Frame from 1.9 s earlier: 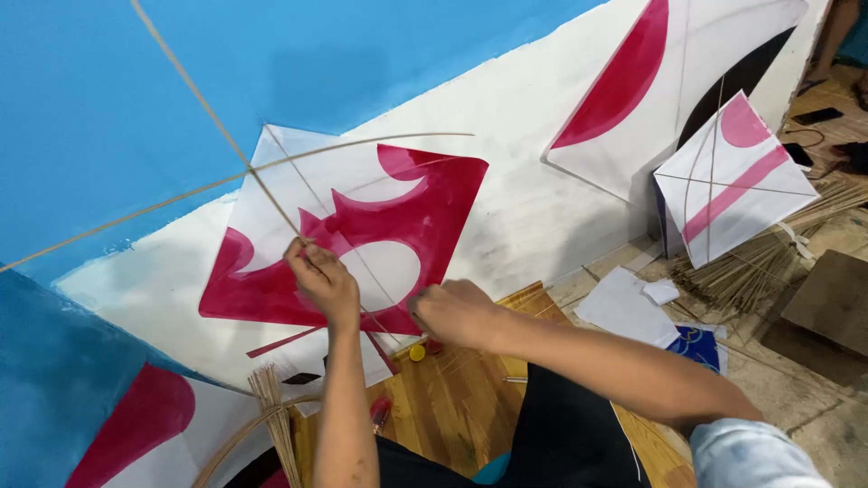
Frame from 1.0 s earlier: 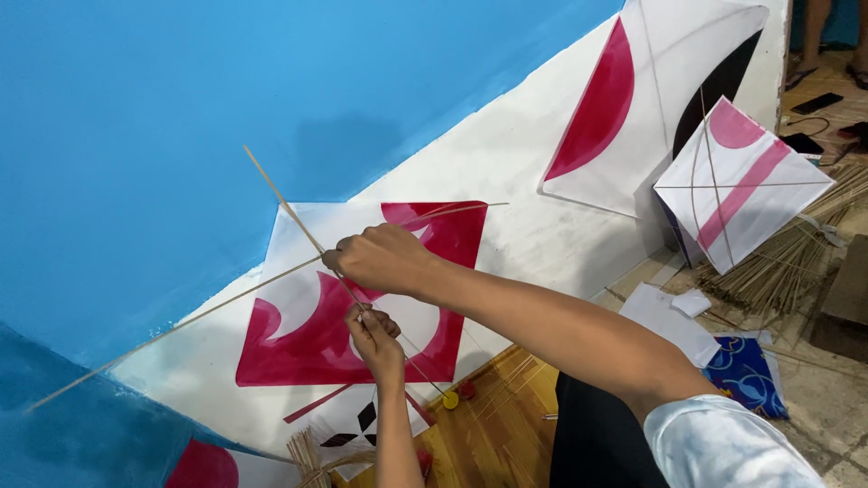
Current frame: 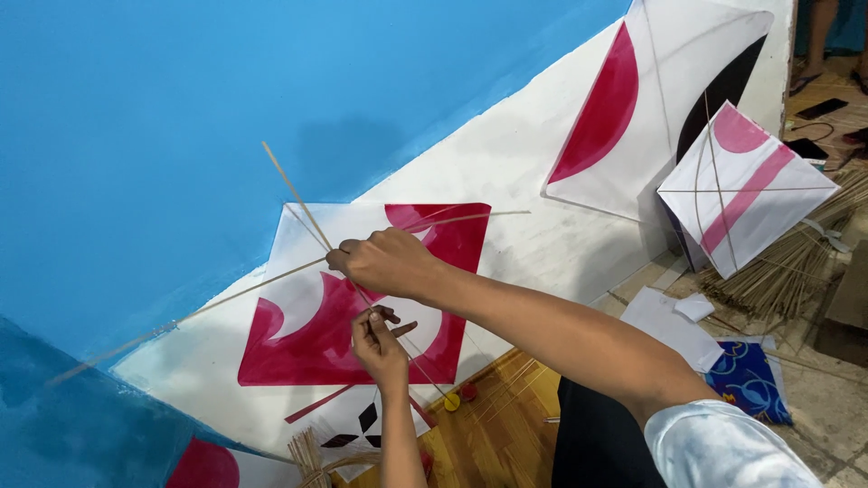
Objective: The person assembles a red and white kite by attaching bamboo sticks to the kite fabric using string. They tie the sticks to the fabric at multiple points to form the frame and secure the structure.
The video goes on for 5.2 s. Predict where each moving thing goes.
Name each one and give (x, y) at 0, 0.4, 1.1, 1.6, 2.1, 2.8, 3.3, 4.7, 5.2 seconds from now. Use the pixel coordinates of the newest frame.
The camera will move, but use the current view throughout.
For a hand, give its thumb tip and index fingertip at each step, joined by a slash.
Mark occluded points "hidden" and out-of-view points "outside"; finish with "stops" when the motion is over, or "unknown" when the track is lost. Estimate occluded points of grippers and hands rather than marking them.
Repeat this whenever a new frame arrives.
crossed bamboo kite frame: (331, 255) (333, 256) (263, 269) (219, 290) (140, 318) (28, 247) (270, 221) (162, 146) (141, 159)
left hand: (369, 316)/(381, 312) (374, 316)/(386, 313) (316, 327)/(326, 323) (291, 337)/(299, 333) (240, 347)/(249, 342) (171, 289)/(178, 279) (339, 299)/(354, 288) (339, 302)/(356, 312) (332, 305)/(349, 317)
right hand: (351, 261)/(350, 264) (353, 259)/(352, 263) (380, 233)/(375, 231) (427, 182)/(422, 179) (440, 234)/(444, 226) (412, 331)/(405, 330) (404, 318)/(398, 312) (419, 360)/(414, 358) (420, 355)/(412, 352)

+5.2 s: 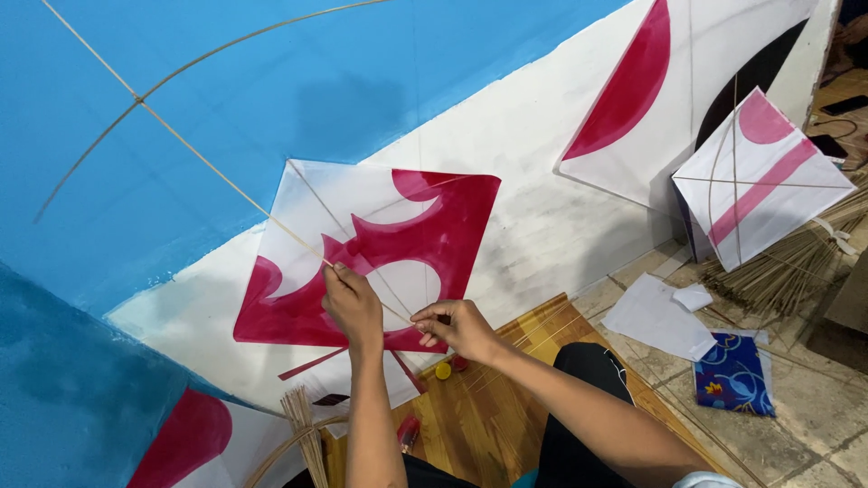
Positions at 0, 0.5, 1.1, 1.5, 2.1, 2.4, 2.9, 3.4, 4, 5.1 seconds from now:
crossed bamboo kite frame: (140, 100) (145, 68) (128, 63) (107, 67) (120, 61) (124, 63) (109, 82) (121, 83) (260, 101) (249, 169)
left hand: (335, 270)/(352, 283) (356, 279)/(375, 287) (350, 282)/(369, 285) (345, 285)/(364, 285) (355, 288)/(371, 291) (356, 290)/(373, 291) (357, 289)/(375, 290) (365, 285)/(383, 288) (416, 328)/(428, 338) (399, 333)/(408, 349)
right hand: (422, 326)/(414, 323) (417, 322)/(407, 317) (416, 317)/(407, 310) (416, 326)/(408, 313) (417, 330)/(413, 328) (418, 329)/(415, 328) (419, 328)/(414, 322) (419, 331)/(415, 328) (462, 316)/(454, 309) (463, 359)/(455, 355)

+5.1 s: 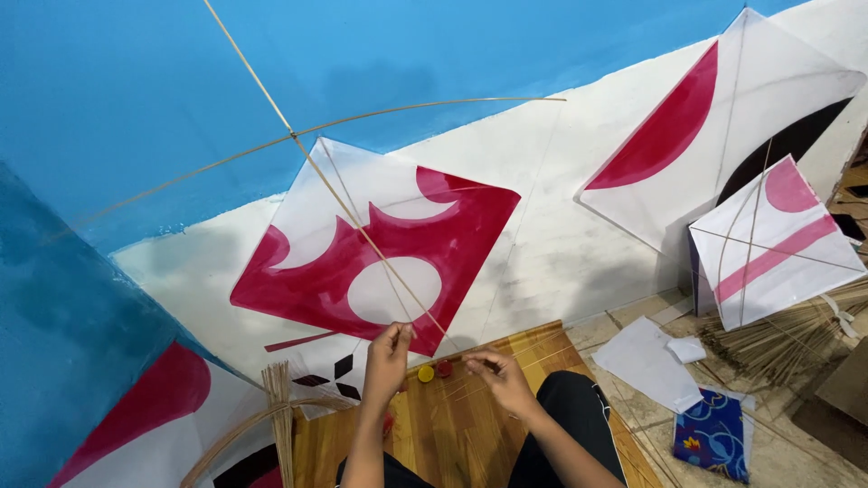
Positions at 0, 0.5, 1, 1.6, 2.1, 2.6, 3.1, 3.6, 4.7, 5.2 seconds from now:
crossed bamboo kite frame: (294, 136) (270, 146) (223, 185) (185, 192) (122, 189) (159, 234) (199, 292) (208, 294) (240, 290) (227, 298)
left hand: (409, 326)/(415, 343) (332, 256)/(317, 232) (211, 208)/(211, 151) (195, 168)/(198, 187) (124, 168)/(131, 146) (181, 211)/(186, 228) (214, 269)/(221, 274) (226, 275)/(227, 285) (247, 283)/(237, 268) (239, 290)/(234, 281)
right hand: (468, 363)/(460, 358) (463, 358)/(456, 363) (440, 396)/(440, 401) (422, 401)/(425, 415) (426, 403)/(418, 410) (443, 382)/(443, 385) (476, 273)/(467, 272) (454, 207)/(437, 179) (476, 204)/(477, 198) (471, 184)/(472, 183)

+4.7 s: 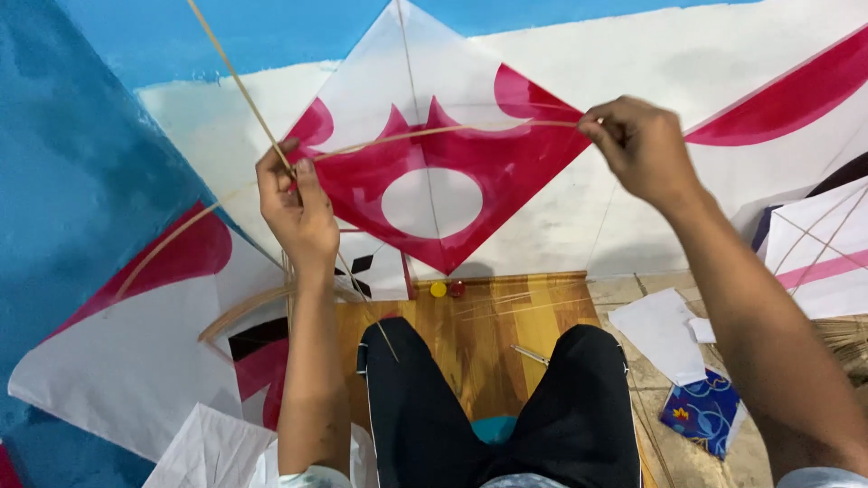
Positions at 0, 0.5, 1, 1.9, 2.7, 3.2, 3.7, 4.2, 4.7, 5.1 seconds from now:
crossed bamboo kite frame: (292, 168) (278, 174) (285, 160) (264, 171) (260, 167) (258, 164) (258, 167) (250, 172) stops
left hand: (301, 162)/(292, 141) (292, 169)/(287, 156) (273, 227)/(222, 213) (515, 151)/(522, 148) (532, 164)/(537, 159) (535, 169)/(533, 162) (534, 166)/(532, 165) (532, 169)/(527, 169) (518, 166)/(518, 167) (523, 164)/(524, 161)
right hand: (579, 129)/(583, 122) (587, 103)/(588, 102) (581, 126)/(581, 122) (567, 153)/(561, 148) (552, 163)/(550, 157) (561, 144)/(551, 139) (553, 157)/(532, 133) (555, 156)/(545, 149) (537, 175)/(525, 170) (543, 159)/(535, 160)

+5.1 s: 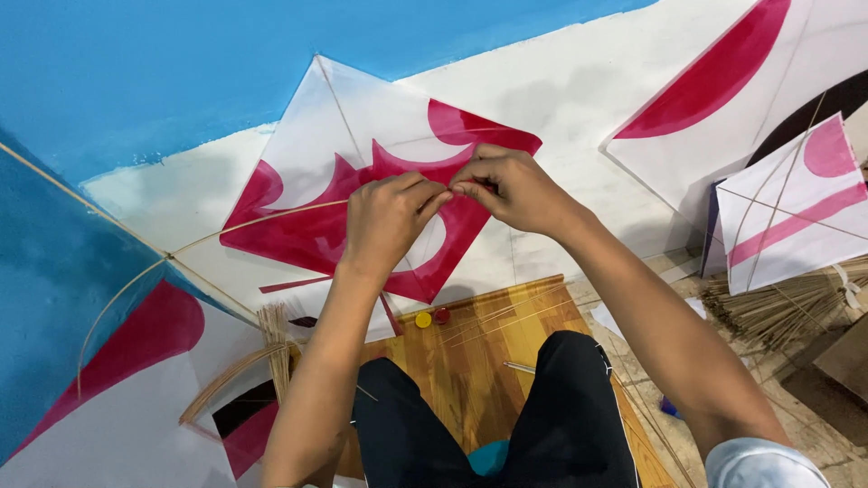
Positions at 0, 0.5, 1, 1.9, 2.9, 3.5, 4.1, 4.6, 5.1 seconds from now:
crossed bamboo kite frame: (168, 256) (168, 252) (169, 250) (171, 252) (159, 271) (157, 275) stops
left hand: (442, 195)/(443, 193) (441, 201)/(445, 196) (440, 205)/(441, 203) (441, 213)/(443, 208) (435, 214)/(438, 211) (432, 218)/(440, 218) (432, 216)/(437, 216) stops
right hand: (457, 188)/(452, 190) (457, 184)/(450, 182) (452, 187)/(446, 187) (452, 205)/(448, 205) (453, 208)/(449, 209) (448, 226)/(445, 229) (448, 202)/(445, 204) (446, 207)/(444, 214) (450, 219)/(444, 219)

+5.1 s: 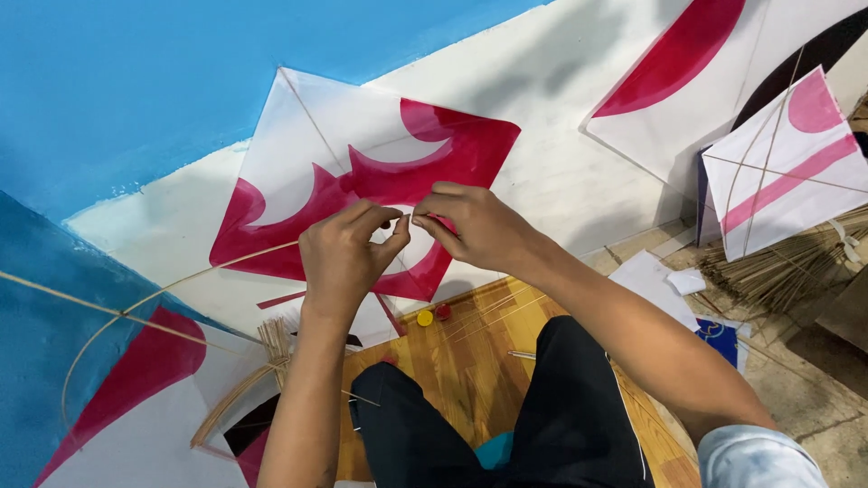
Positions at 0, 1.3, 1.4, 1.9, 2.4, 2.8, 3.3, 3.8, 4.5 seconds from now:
crossed bamboo kite frame: (122, 314) (122, 312) (124, 306) (120, 315) (120, 316) (125, 308) (114, 326) stops
right hand: (420, 220)/(415, 221) (417, 202)/(411, 206) (415, 211)/(411, 215) (419, 210)/(415, 216) (414, 219)/(415, 225) (415, 201)/(414, 207) (416, 213)/(414, 218) (412, 230)/(407, 236) (410, 221)/(406, 226)

